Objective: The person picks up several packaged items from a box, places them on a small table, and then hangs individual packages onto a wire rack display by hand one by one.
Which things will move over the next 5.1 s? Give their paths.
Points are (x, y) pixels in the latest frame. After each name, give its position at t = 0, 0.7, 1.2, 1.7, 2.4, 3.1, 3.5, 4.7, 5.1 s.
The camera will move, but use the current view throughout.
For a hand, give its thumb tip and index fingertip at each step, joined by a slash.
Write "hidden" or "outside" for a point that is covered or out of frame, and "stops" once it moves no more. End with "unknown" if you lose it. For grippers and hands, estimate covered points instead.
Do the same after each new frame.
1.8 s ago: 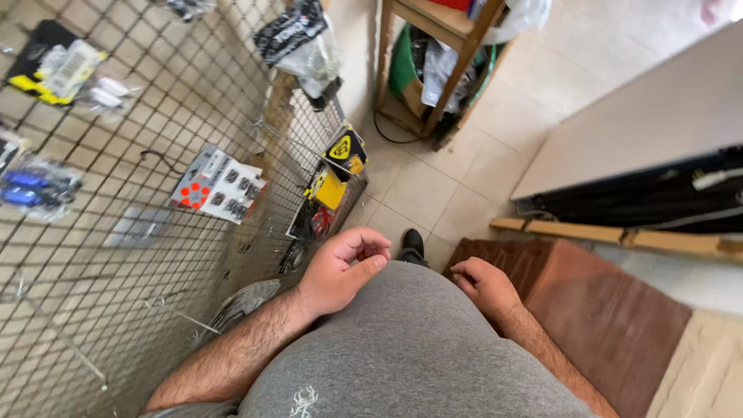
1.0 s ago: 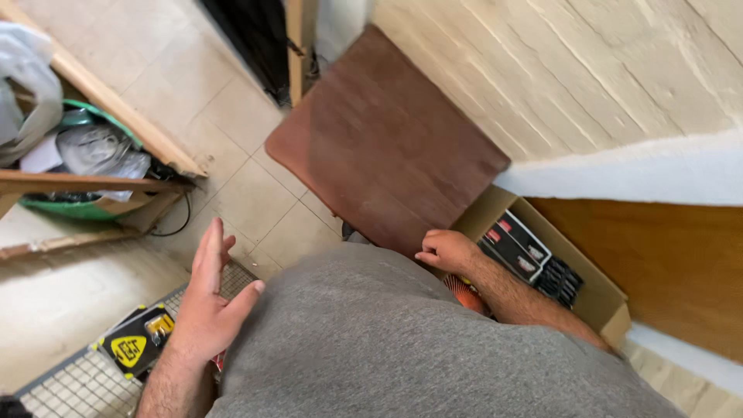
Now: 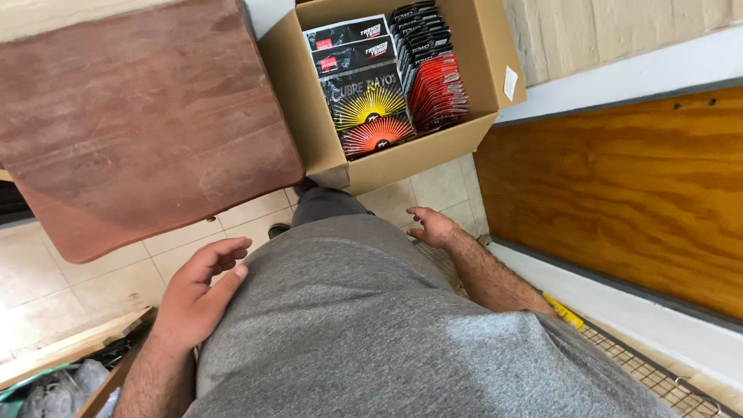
yellow Cubre Rayos package: (365, 88) (365, 88) (356, 87) (383, 64) (289, 93) (173, 25) (180, 13) (180, 13) hidden
orange Cubre Rayos package with orange lettering: (376, 135) (376, 135) (376, 135) (376, 135) (376, 135) (376, 135) (376, 135) (356, 72) (202, 56)
left hand: (242, 269)/(245, 243) (310, 200)/(310, 190) (357, 163)/(348, 154) (340, 130)/(338, 126) (268, 148)/(256, 130) (150, 69)/(136, 66) (176, 74)/(122, 48) (328, 109)/(318, 98) (189, 100)/(176, 89)
right hand: (409, 233)/(408, 210) (404, 113)/(401, 101) (388, 100)/(399, 93) (413, 80)/(414, 73) (355, 104)/(350, 90) (405, 146)/(405, 144) (412, 124)/(413, 119) (405, 83)/(395, 64) (376, 102)/(370, 101)

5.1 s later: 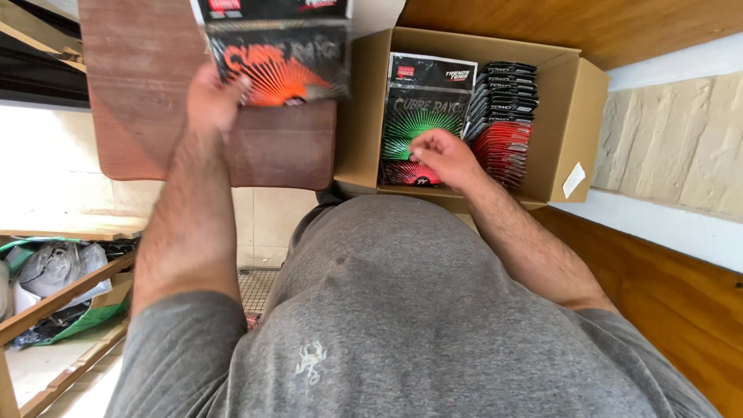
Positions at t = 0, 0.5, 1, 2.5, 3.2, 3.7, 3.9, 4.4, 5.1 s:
green Cubre Rayos package with square red label: (427, 102) (427, 102) (427, 91) (254, 39) (257, 19) stops
green Cubre Rayos package with round red label: (397, 150) (397, 150) (397, 150) (397, 150) (425, 124) (425, 122) (426, 122) (438, 127) (320, 113)
left hand: (249, 80)/(241, 65) (248, 73)/(224, 54) (341, 168)/(337, 155) (210, 60)/(159, 47) (303, 142)/(296, 132) (337, 181)/(337, 170) (341, 178)/(340, 168) (344, 175)/(343, 165) (286, 147)/(276, 128)
right hand: (416, 152)/(411, 148) (452, 165)/(457, 157) (440, 126)/(455, 125) (448, 196)/(447, 185) (446, 154)/(459, 144) (440, 147)/(445, 149) (442, 149)/(458, 144) (460, 148)/(465, 142) (412, 155)/(405, 135)

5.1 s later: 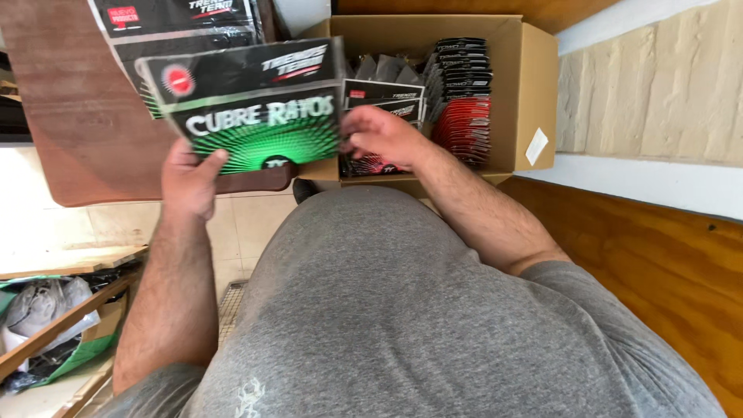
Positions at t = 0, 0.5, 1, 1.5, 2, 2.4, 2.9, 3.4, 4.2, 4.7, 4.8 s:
green Cubre Rayos package with round red label: (258, 113) (191, 92) stops
red Cubre Rayos package: (374, 163) (374, 163) (379, 138) (425, 90) (293, 101) (16, 82) (5, 99) (40, 68) outside (207, 112) (209, 109)
left hand: (226, 151)/(212, 133) (160, 123)/(133, 117) (274, 165)/(267, 155) (334, 158)/(323, 141) (256, 149)/(244, 132) (13, 133)/outside (57, 156)/(39, 151) (102, 109)/(76, 104) (21, 156)/outside (174, 145)/(169, 137) (173, 141)/(146, 132)
right hand: (353, 142)/(344, 122) (414, 158)/(417, 158) (397, 148)/(413, 144) (449, 125)/(446, 105) (365, 128)/(357, 101) (355, 159)/(350, 144) (353, 194)/(351, 181) (346, 195)/(346, 184) (393, 194)/(393, 187) (422, 170)/(423, 161) (424, 165)/(425, 157)

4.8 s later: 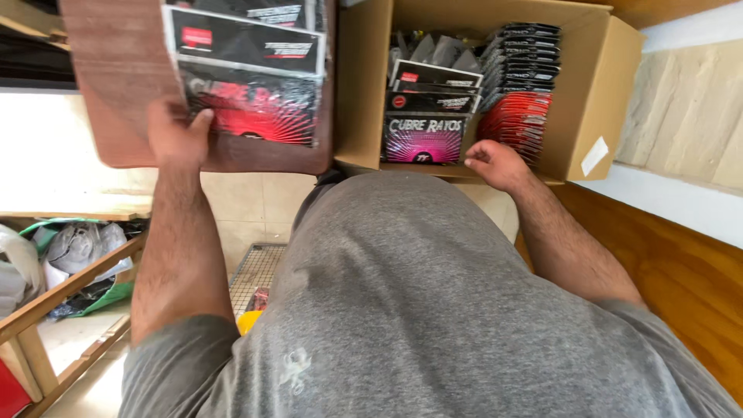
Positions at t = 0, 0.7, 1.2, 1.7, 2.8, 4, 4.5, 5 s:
pink Cubre Rayos package with white lettering: (426, 127) (425, 124) (476, 85) (263, 129) (231, 79) (233, 87) stops
neon lime Cubre Rayos package: hidden hidden (422, 131) (422, 131) (422, 131) (443, 98) (271, 121) (215, 6)
left hand: (209, 111)/(183, 100) (293, 167)/(281, 148) (357, 146)/(344, 103) (238, 167)/(229, 151) (266, 139)/(245, 125) (297, 164)/(285, 137) (227, 146)/(215, 130) (172, 65)/(145, 31)
right hand: (466, 164)/(468, 155) (436, 148)/(443, 142) (500, 133)/(503, 105) (365, 156)/(362, 131) (450, 162)/(458, 154) (456, 147)/(462, 124) (320, 151)/(313, 122) (285, 27)/(286, 24)

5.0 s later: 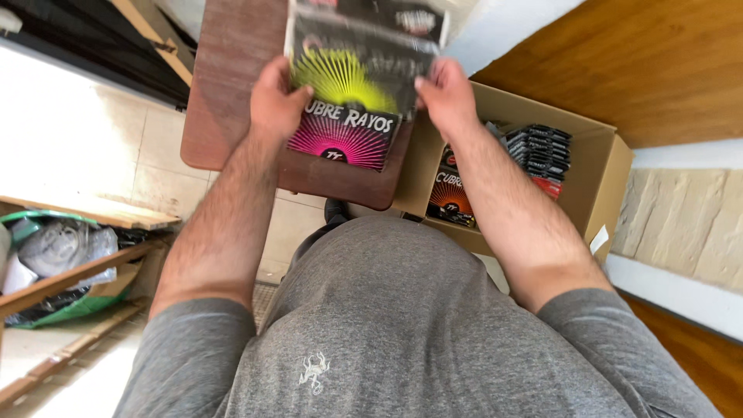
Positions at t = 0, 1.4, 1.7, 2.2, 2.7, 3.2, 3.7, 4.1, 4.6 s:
neon lime Cubre Rayos package: (360, 58) (352, 36) (352, 36) hidden hidden hidden hidden hidden hidden
orange Cubre Rayos package with white lettering: (453, 188) (471, 181) (495, 177) (372, 80) (360, 55) (360, 55) (360, 55) (360, 55) hidden
pink Cubre Rayos package with pink lettering: hidden (493, 154) (493, 154) (493, 154) (493, 154) (466, 168) (482, 170) (473, 156) (363, 77)
left hand: (310, 91)/(299, 62) (407, 197)/(404, 182) (422, 198)/(412, 167) (331, 110)/(319, 98) (345, 113)/(333, 91) (385, 179)/(380, 167) (413, 206)/(408, 193) (415, 199)/(400, 152) (296, 106)/(287, 93)
right hand: (420, 85)/(426, 83) (497, 202)/(500, 193) (536, 205)/(540, 193) (434, 103)/(437, 83) (449, 157)/(449, 153) (488, 193)/(505, 187) (501, 193)/(505, 190) (511, 196)/(506, 170) (419, 99)/(425, 95)

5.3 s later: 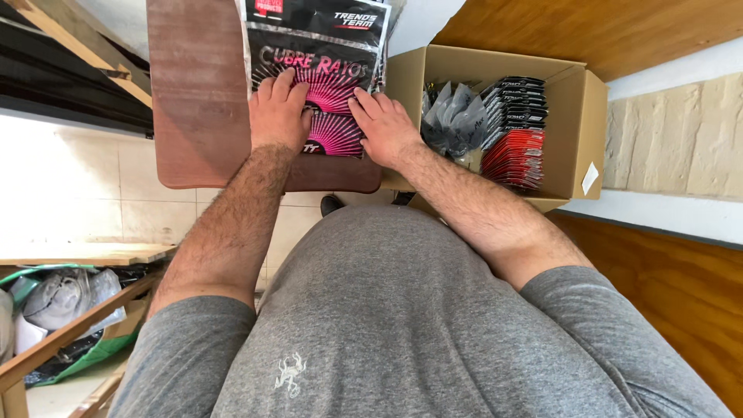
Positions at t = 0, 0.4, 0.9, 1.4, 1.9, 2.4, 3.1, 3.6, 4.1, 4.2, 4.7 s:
pink Cubre Rayos package with pink lettering: (316, 56) (304, 68) (304, 68) (304, 68) (304, 68) (304, 68) (304, 68) (304, 68) (304, 68) (304, 68) (285, 59)
left hand: (310, 113)/(305, 85) (323, 129)/(318, 99) (308, 207)/(305, 197) (341, 213)/(336, 206) (367, 306)/(312, 314) (426, 386)/(407, 382) outside outside outside outside outside
right hand: (365, 141)/(351, 100) (423, 179)/(419, 168) (469, 215)/(473, 201) (474, 199)/(471, 193) (416, 199)/(408, 202) (420, 229)/(410, 225) outside (357, 397)/outside (366, 224)/(358, 216) (369, 210)/(362, 205) (338, 71)/(337, 25)

